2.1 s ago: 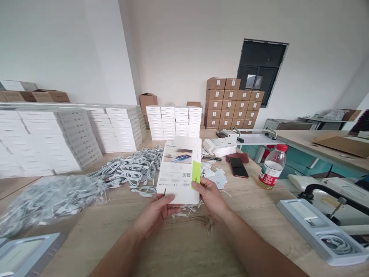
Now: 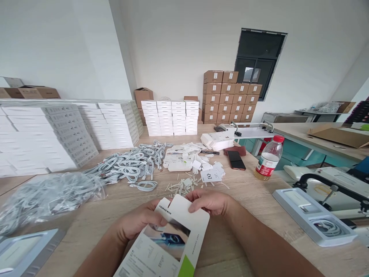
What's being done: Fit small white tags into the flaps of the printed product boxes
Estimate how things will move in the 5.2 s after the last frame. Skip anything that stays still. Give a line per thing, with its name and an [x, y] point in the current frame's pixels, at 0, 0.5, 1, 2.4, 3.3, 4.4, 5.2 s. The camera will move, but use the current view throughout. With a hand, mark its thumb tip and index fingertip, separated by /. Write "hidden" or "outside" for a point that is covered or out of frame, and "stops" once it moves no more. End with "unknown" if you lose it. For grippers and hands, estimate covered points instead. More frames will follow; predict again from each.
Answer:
printed white and green product box: [163, 248] [164, 248] [164, 247] [175, 250] [170, 248] [171, 255] [169, 249]
small white hang tag: hidden hidden hidden [186, 180] [176, 200] [175, 204] [178, 202]
left hand: [165, 225]/[178, 208] [165, 229]/[177, 213] [166, 228]/[181, 212] [182, 202]/[184, 216] [177, 201]/[176, 216] [180, 207]/[178, 224] [175, 199]/[176, 212]
right hand: [188, 210]/[182, 208] [188, 217]/[182, 218] [191, 202]/[190, 203] [191, 180]/[191, 174] [180, 197]/[175, 200] [181, 202]/[185, 213] [183, 193]/[180, 194]

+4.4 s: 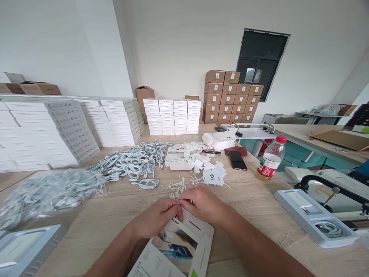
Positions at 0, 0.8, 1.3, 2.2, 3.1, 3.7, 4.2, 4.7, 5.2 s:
printed white and green product box: [173, 252] [171, 246] [181, 234] [175, 233] [174, 233] [177, 233] [161, 216] [163, 213] [167, 207]
small white hang tag: [178, 202] [180, 200] [176, 190] [177, 191] [178, 195] [180, 195] hidden hidden hidden
left hand: [183, 205]/[180, 222] [178, 197]/[178, 210] [173, 200]/[176, 188] [172, 196]/[174, 187] [175, 194]/[175, 187] [179, 192]/[177, 184] [150, 177]/[178, 180] unknown
right hand: [183, 200]/[188, 211] [185, 191]/[182, 192] [187, 186]/[183, 189] [183, 191]/[179, 191] [184, 193]/[181, 182] [185, 191]/[185, 184] [193, 175]/[192, 170] [181, 192]/[185, 182] [189, 177]/[187, 172]

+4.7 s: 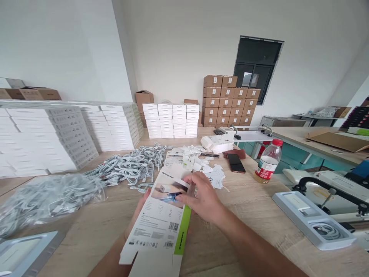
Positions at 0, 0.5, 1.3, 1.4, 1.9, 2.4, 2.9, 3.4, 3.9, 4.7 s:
printed white and green product box: [161, 218] [165, 211] [175, 208] [173, 209] [169, 231] [167, 234] [171, 233] [168, 229] [162, 225] [170, 209]
small white hang tag: hidden hidden hidden hidden hidden hidden [188, 185] [182, 185] [177, 183] hidden
right hand: [180, 196]/[184, 186] [187, 181]/[186, 176] [187, 183]/[189, 166] [186, 184]/[187, 168] [189, 181]/[187, 178] [189, 182]/[190, 186] [185, 189]/[189, 191] [186, 186]/[184, 191] [183, 189]/[175, 186] [209, 185]/[205, 180]

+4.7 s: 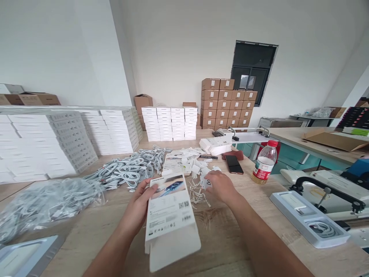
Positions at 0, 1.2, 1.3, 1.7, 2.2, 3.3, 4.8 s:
printed white and green product box: [170, 211] [170, 184] [169, 184] [179, 182] [175, 181] [176, 186] [178, 228]
small paper card with black logo: [208, 183] [193, 183] [187, 183] hidden hidden hidden hidden
plastic tray with charger and cable: [308, 219] [308, 219] [308, 219] [308, 219] [308, 219] [197, 195] hidden
left hand: [159, 183]/[157, 181] [153, 185]/[156, 183] [153, 185]/[156, 184] [163, 188]/[165, 179] [162, 192]/[166, 183] [165, 186]/[168, 182] [173, 190]/[172, 191]
right hand: [207, 187]/[203, 182] [202, 179]/[196, 181] [203, 179]/[193, 177] [275, 200]/[273, 188] [285, 211]/[283, 195] [217, 212]/[209, 172] [198, 182]/[193, 190]

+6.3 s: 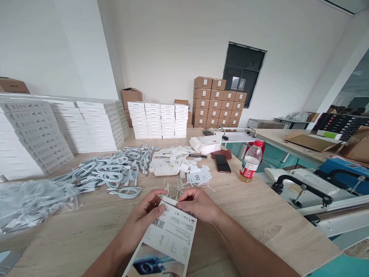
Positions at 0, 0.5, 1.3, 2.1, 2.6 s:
printed white and green product box: [164, 242] [162, 244] [152, 240] [155, 236] [152, 205]
left hand: [165, 203]/[167, 193] [165, 204]/[168, 203] [156, 197]/[160, 195] [153, 192]/[153, 192] [132, 183]/[130, 186]
right hand: [175, 206]/[179, 204] [177, 209]/[177, 205] [178, 199]/[175, 199] [176, 198]/[171, 192] [157, 228]/[160, 199]

